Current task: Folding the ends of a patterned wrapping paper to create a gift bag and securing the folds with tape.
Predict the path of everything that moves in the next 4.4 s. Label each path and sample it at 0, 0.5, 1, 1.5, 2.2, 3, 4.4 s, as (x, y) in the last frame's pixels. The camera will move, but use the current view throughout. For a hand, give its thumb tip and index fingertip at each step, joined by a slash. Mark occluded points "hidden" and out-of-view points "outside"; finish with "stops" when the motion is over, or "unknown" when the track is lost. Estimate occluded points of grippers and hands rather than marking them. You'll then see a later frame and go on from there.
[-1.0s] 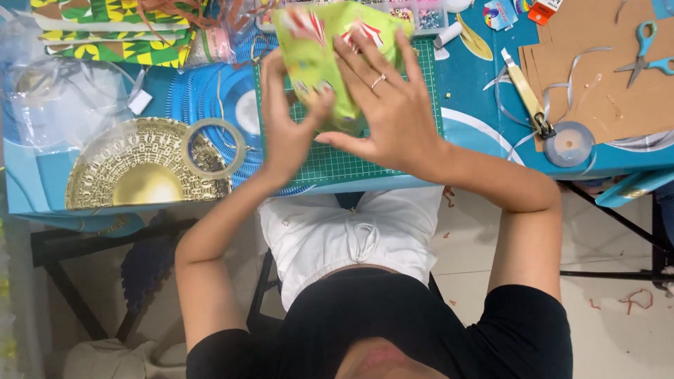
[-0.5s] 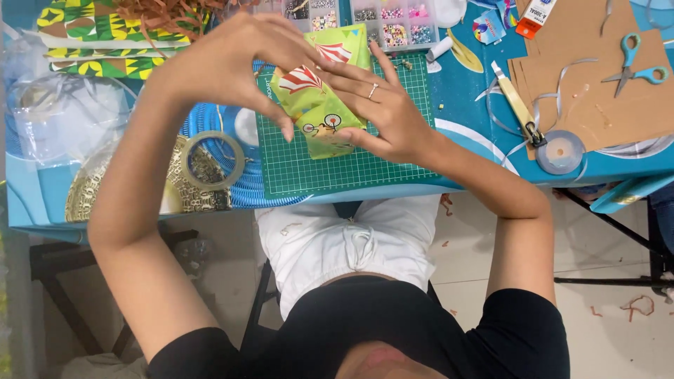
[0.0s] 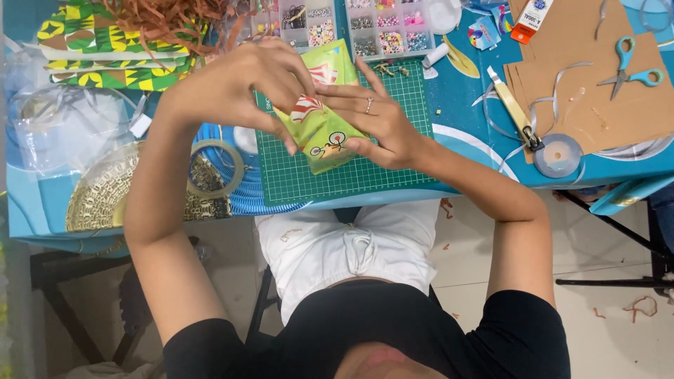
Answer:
green circus-print wrapping paper package: (324, 105) (320, 110) (322, 110) (320, 110) (322, 109) (322, 110) (335, 115)
left hand: (295, 158)/(277, 129) (300, 155)/(331, 91) (304, 150)/(314, 113) (276, 85)/(299, 118) (254, 81)/(281, 120) (313, 121)/(322, 89) (326, 116)/(332, 95)
right hand: (346, 140)/(318, 110) (337, 133)/(339, 98) (329, 124)/(338, 102) (325, 123)/(323, 119) (322, 129)/(319, 123) (332, 127)/(304, 119) (316, 101)/(302, 60)

